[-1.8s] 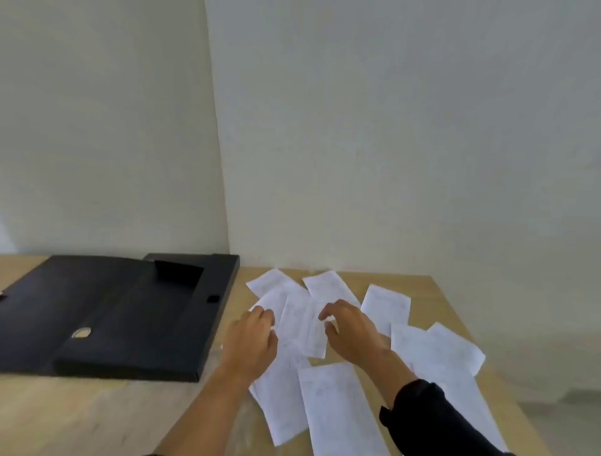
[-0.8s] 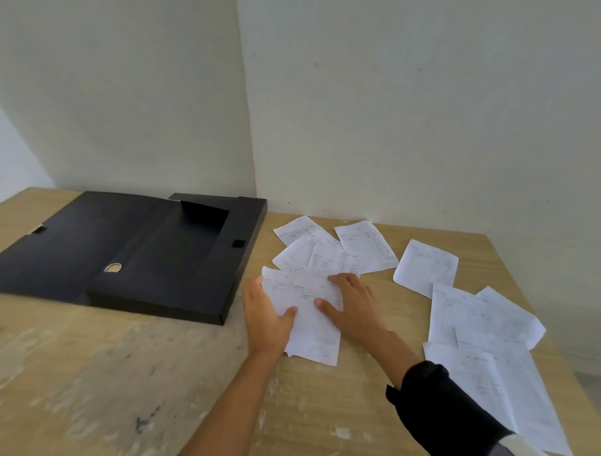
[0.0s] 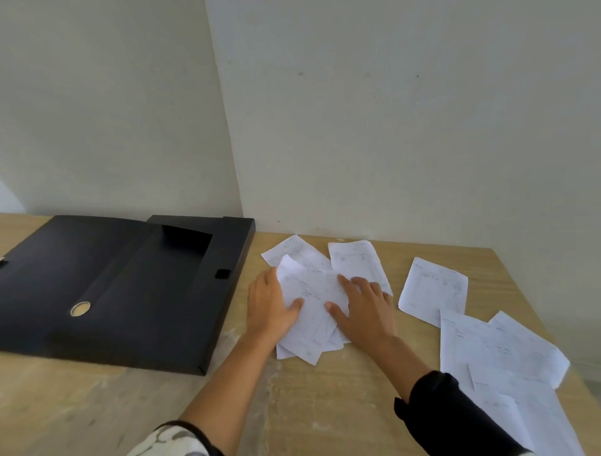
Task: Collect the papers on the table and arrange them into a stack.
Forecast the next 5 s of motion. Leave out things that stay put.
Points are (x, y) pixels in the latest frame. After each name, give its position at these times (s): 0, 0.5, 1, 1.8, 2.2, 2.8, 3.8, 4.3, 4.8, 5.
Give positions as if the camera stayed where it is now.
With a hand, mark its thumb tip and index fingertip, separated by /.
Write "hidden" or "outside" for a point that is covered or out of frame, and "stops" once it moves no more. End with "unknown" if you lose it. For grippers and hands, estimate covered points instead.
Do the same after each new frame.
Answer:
bunch of white paper receipts: (312, 308) (307, 295) (303, 290) (314, 264) (348, 243) (349, 251) (397, 315) (439, 361) (456, 356) (456, 348)
left hand: (303, 298)/(279, 270) (280, 283)/(270, 282) (289, 286)/(246, 264) (298, 271)/(266, 257) (312, 254)/(311, 255) (346, 262)/(339, 241) (373, 303)/(369, 286) (408, 344)/(406, 330) (432, 348)/(412, 312) (440, 346)/(417, 306)
right hand: (329, 298)/(343, 270) (337, 274)/(344, 266) (314, 265)/(324, 253) (329, 244)/(332, 240) (361, 246)/(371, 230) (365, 259)/(362, 242) (482, 403)/(467, 357) (493, 356)/(498, 339) (474, 354)/(520, 342) (470, 350)/(513, 324)

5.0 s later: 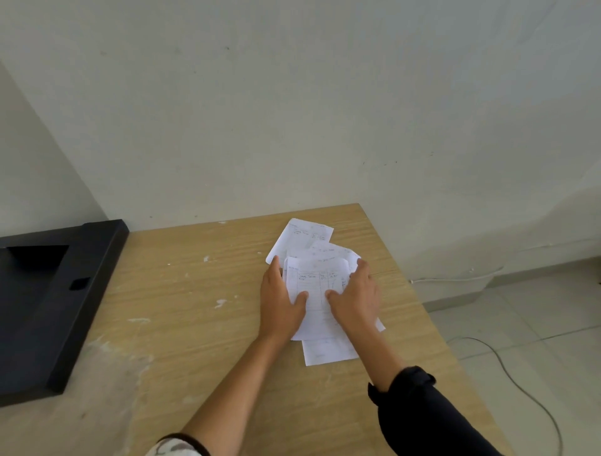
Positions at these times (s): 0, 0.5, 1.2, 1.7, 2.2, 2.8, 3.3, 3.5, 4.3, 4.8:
bunch of white paper receipts: (318, 293) (318, 283) (301, 253) (277, 200) (279, 235) (274, 239) (279, 244) (277, 243) (277, 237) (275, 236)
left hand: (306, 295)/(285, 266) (309, 280)/(284, 239) (290, 262)/(260, 224) (259, 216)/(252, 200) (268, 246)/(258, 229) (268, 242)/(264, 227) (275, 238)/(268, 226) (272, 239)/(267, 227) (263, 234)/(260, 226) (257, 245)/(260, 249)
right hand: (330, 291)/(360, 261) (333, 282)/(341, 266) (308, 248)/(327, 223) (293, 208)/(304, 188) (301, 243)/(309, 210) (306, 238)/(283, 192) (299, 231)/(281, 204) (301, 232)/(281, 202) (298, 230)/(295, 221) (300, 241)/(294, 236)

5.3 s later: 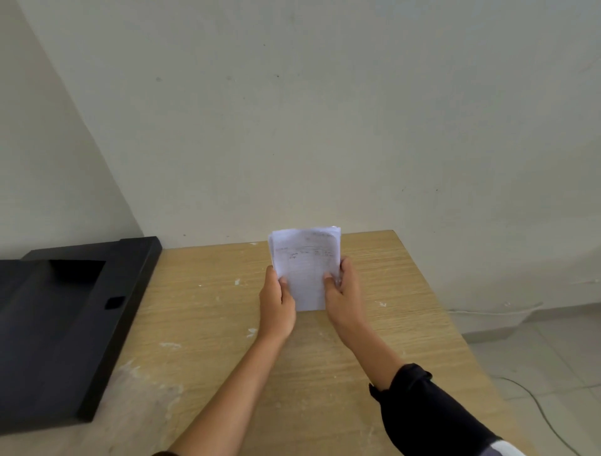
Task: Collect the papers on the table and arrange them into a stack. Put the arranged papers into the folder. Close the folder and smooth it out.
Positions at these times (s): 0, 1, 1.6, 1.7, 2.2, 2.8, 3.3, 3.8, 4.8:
bunch of white paper receipts: (305, 267) outside (64, 308) (69, 309) (52, 318) (21, 328) (21, 328) (21, 328) hidden
black box folder: (66, 329) (66, 329) (66, 329) (66, 329) (66, 329) (66, 329) (79, 315) (98, 309) (129, 306)
left hand: (283, 276)/(291, 273) outside (70, 309)/(70, 301) (76, 308)/(77, 300) (47, 309)/(55, 305) outside outside outside outside
right hand: (328, 273)/(326, 270) (59, 297)/(80, 278) (105, 311)/(110, 290) (106, 311)/(111, 289) (75, 324)/(88, 301) outside/(3, 371) outside/(9, 367) (14, 350)/(9, 333) (74, 324)/(97, 295)

